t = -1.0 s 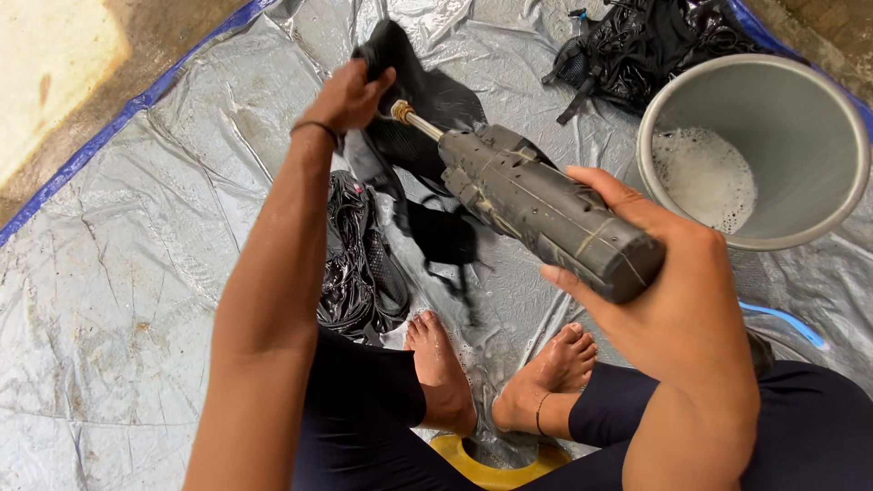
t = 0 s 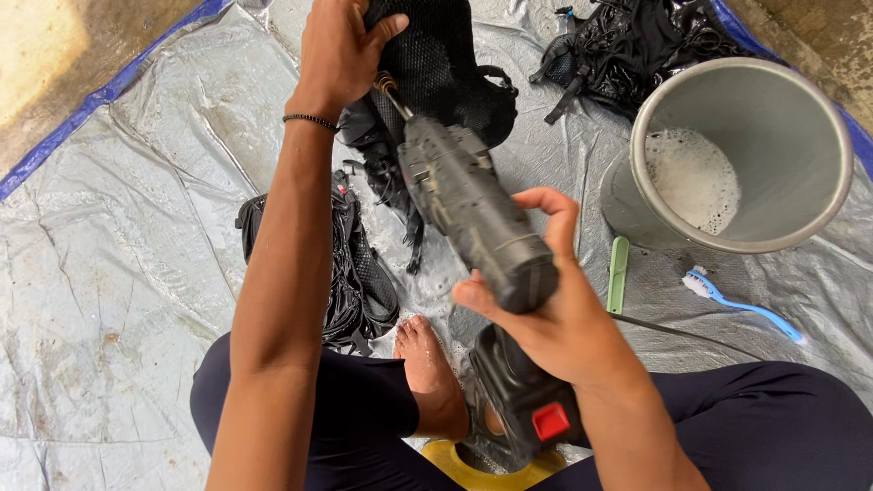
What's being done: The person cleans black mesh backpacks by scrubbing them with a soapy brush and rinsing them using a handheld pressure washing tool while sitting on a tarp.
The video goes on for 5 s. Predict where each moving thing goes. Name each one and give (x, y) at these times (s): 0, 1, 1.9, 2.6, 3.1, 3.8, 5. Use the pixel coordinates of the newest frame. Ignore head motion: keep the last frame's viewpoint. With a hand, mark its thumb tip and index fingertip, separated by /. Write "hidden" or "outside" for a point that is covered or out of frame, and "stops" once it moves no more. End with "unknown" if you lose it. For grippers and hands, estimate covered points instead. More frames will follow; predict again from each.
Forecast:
black cordless pressure washer: (480, 239) (561, 258) (572, 239) (537, 260) (535, 254) (556, 245) (571, 243)
black mesh backpack: (430, 89) (407, 128) (442, 95) (442, 132) (443, 134) (445, 130) (474, 107)
left hand: (407, 23)/(355, 28) (407, 65)/(384, 74) (442, 19)/(419, 22) (431, 96)/(416, 98) (436, 97)/(425, 101) (447, 73)/(446, 59) (486, 26)/(485, 7)
right hand: (462, 301)/(514, 225) (525, 296)/(581, 209) (542, 252)/(590, 184) (508, 286)/(541, 205) (505, 274)/(537, 202) (532, 268)/(567, 200) (542, 249)/(581, 199)

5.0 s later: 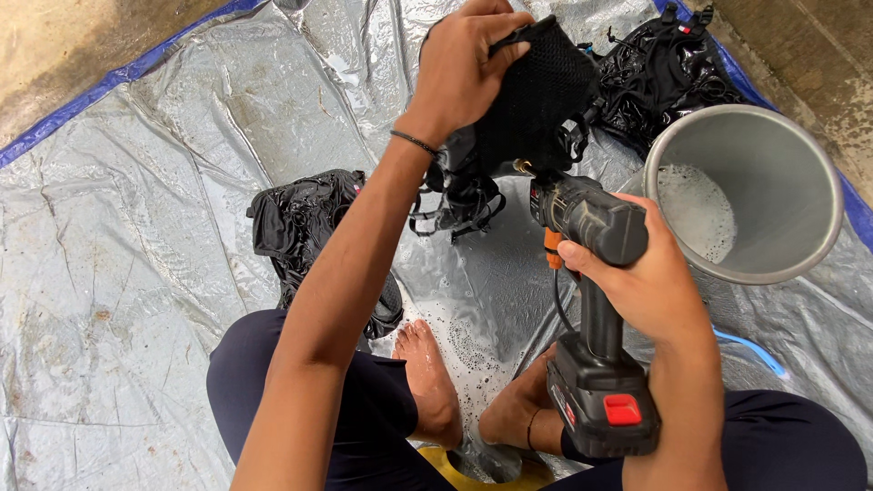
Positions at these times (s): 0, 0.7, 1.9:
black cordless pressure washer: (593, 252) (602, 255) (623, 253)
black mesh backpack: (511, 120) (471, 161) (451, 96)
left hand: (533, 48)/(534, 31) (434, 126)/(400, 109) (487, 123)/(472, 61)
right hand: (567, 255)/(605, 213) (579, 268)/(610, 211) (604, 296)/(630, 209)

